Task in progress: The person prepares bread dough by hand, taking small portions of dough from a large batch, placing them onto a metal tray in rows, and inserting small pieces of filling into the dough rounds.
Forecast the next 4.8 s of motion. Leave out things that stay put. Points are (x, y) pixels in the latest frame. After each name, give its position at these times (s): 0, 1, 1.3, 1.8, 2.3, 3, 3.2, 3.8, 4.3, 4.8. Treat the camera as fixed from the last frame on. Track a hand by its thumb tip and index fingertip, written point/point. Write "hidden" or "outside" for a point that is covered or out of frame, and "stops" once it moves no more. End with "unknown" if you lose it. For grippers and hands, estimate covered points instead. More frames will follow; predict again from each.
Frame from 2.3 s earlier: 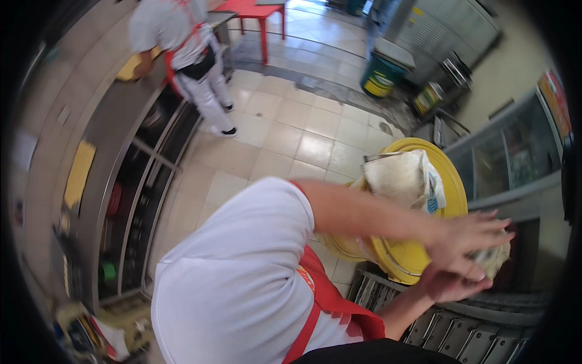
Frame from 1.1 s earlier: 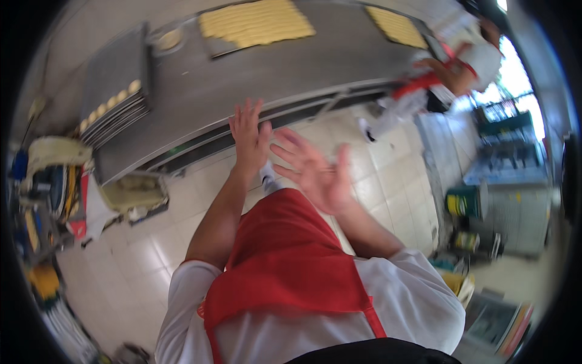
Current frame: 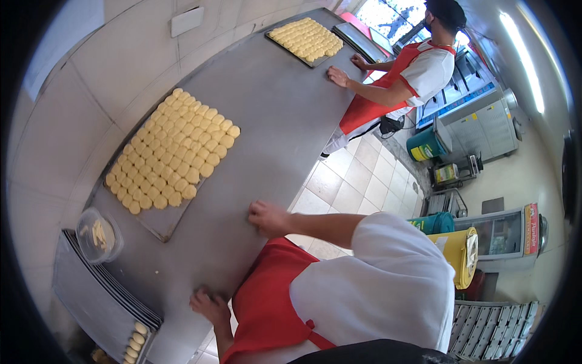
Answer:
round dough ball: hidden hidden hidden hidden (197, 269) (127, 318) (124, 329) stops
round dough ball: hidden hidden hidden hidden (225, 226) (127, 314) (126, 319) stops
round dough ball: hidden hidden hidden hidden hidden hidden hidden (203, 253) (204, 289) hidden
left hand: (212, 294)/(203, 289) (204, 257)/(202, 248) (209, 262)/(206, 257) (226, 247)/(220, 241) (201, 269)/(190, 266) (133, 322)/(124, 314) (124, 333)/(106, 323) (200, 264)/(195, 256) (209, 288)/(203, 285) (189, 270)/(184, 264)
right hand: (259, 231)/(253, 226) (233, 242)/(226, 239) (243, 223)/(234, 216) (234, 236)/(224, 234) (228, 226)/(221, 221) (139, 314)/(126, 306) (137, 289)/(123, 274) (208, 248)/(202, 238) (258, 194)/(256, 188) (227, 199)/(221, 197)

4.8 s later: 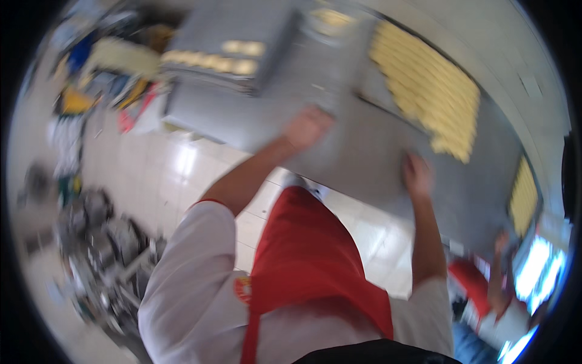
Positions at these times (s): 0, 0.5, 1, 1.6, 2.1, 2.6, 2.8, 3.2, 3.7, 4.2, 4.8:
round dough ball: hidden hidden hidden hidden (269, 82) (256, 32) (260, 37) (248, 31) stops
round dough ball: hidden hidden hidden hidden (380, 141) (265, 25) (266, 31) stops
left hand: (324, 129)/(329, 123) (329, 144)/(330, 140) (344, 161)/(350, 155) (337, 137)/(342, 132) (267, 88)/(271, 74) (255, 37)/(261, 25) (258, 41)/(263, 31) (243, 29)/(249, 9) (396, 112)/(401, 105) (341, 150)/(344, 143) (350, 131)/(355, 125)
right hand: (405, 163)/(405, 156) (404, 172)/(404, 163) (383, 184)/(383, 175) (375, 166)/(378, 158) (368, 146)/(374, 135) (275, 41)/(276, 25) (276, 46)/(276, 32) (357, 74)/(368, 67) (405, 118)/(413, 115) (369, 179)/(375, 172) (398, 166)/(402, 156)

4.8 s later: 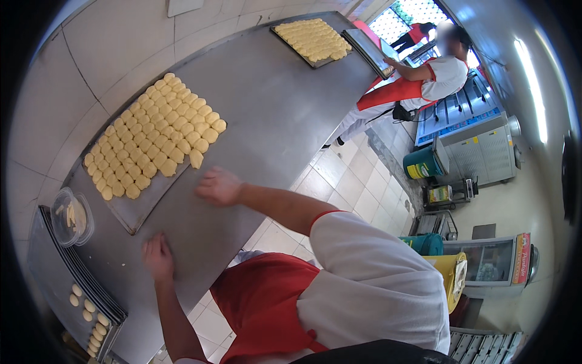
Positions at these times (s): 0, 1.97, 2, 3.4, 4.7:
round dough ball: hidden (169, 257) (168, 256) (64, 283) (64, 283)
round dough ball: hidden (222, 210) (220, 208) (66, 270) (66, 270)
left hand: (165, 241)/(162, 233) (175, 253)/(162, 250) (173, 254)/(160, 252) (122, 228)/(115, 216) (173, 241)/(168, 234)
right hand: (208, 204)/(199, 197) (224, 212)/(218, 207) (223, 212)/(217, 207) (156, 182)/(152, 172) (207, 193)/(198, 192)

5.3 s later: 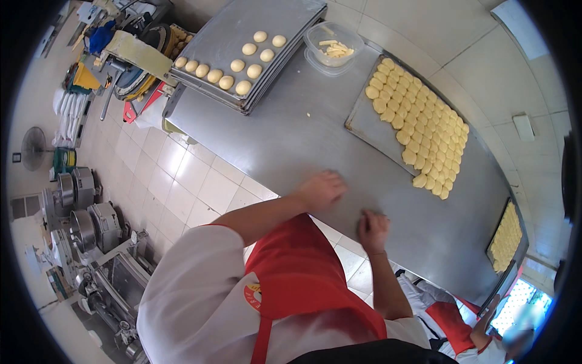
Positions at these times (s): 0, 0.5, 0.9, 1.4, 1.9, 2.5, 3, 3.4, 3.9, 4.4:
round dough ball: hidden hidden (329, 170) (271, 23) (269, 23) stops
round dough ball: hidden hidden (378, 214) (290, 25) (286, 27) stops
left hand: (338, 193)/(343, 188) (354, 192)/(358, 186) (329, 174)/(331, 161) (272, 26)/(276, 15) (265, 24)/(274, 11) (266, 26)/(274, 18) (250, 46)/(259, 35) (300, 138)/(313, 127) (384, 120)/(389, 112) (343, 178)/(346, 168)
right hand: (366, 215)/(365, 210) (359, 199)/(358, 192) (374, 213)/(379, 204) (290, 31)/(294, 20) (334, 27)/(337, 27) (335, 45)/(338, 46) (334, 34)/(341, 33) (414, 119)/(420, 127) (417, 186)/(424, 186) (358, 205)/(359, 195)

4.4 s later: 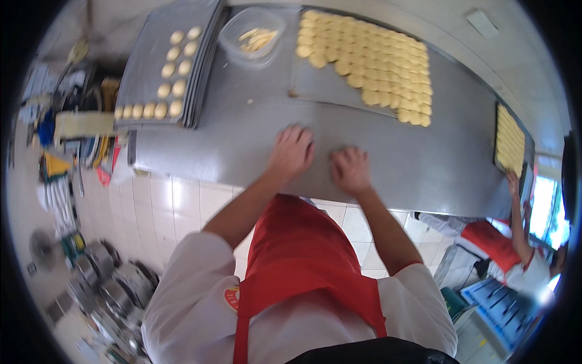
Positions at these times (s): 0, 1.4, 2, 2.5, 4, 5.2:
round dough ball: hidden hidden hidden (157, 38) (193, 27) (183, 27)
round dough ball: hidden hidden hidden (220, 36) (206, 23) (199, 22)
left hand: (311, 147)/(309, 135) (316, 140)/(320, 132) (299, 145)/(297, 135) (168, 43)/(163, 33) (196, 32)/(200, 20) (245, 168)/(239, 149)
right hand: (338, 166)/(335, 156) (348, 146)/(344, 141) (357, 163)/(356, 156) (230, 45)/(226, 30) (212, 28)/(210, 19) (359, 137)/(366, 128)

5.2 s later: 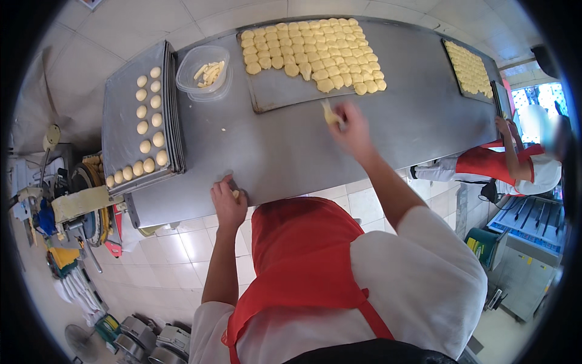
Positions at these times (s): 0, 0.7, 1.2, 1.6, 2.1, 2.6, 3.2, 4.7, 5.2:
round dough ball: (236, 194) hidden hidden hidden hidden (232, 149) (148, 68) (142, 70) (142, 70)
round dough ball: (331, 116) hidden hidden hidden hidden (299, 134) (163, 58) (156, 60) (156, 60)
left hand: (242, 189)/(230, 173) (277, 164)/(280, 153) (272, 146)/(274, 141) (273, 148)/(274, 142) (272, 143)/(272, 138) (243, 152)/(230, 141) (156, 72)/(154, 63) (279, 157)/(275, 146) (274, 147)/(277, 137)
right hand: (331, 123)/(334, 113) (311, 172)/(308, 167) (300, 166)/(297, 158) (297, 170)/(294, 164) (297, 153)/(294, 146) (299, 140)/(294, 130) (168, 61)/(163, 54) (310, 175)/(304, 165) (300, 161)/(289, 155)

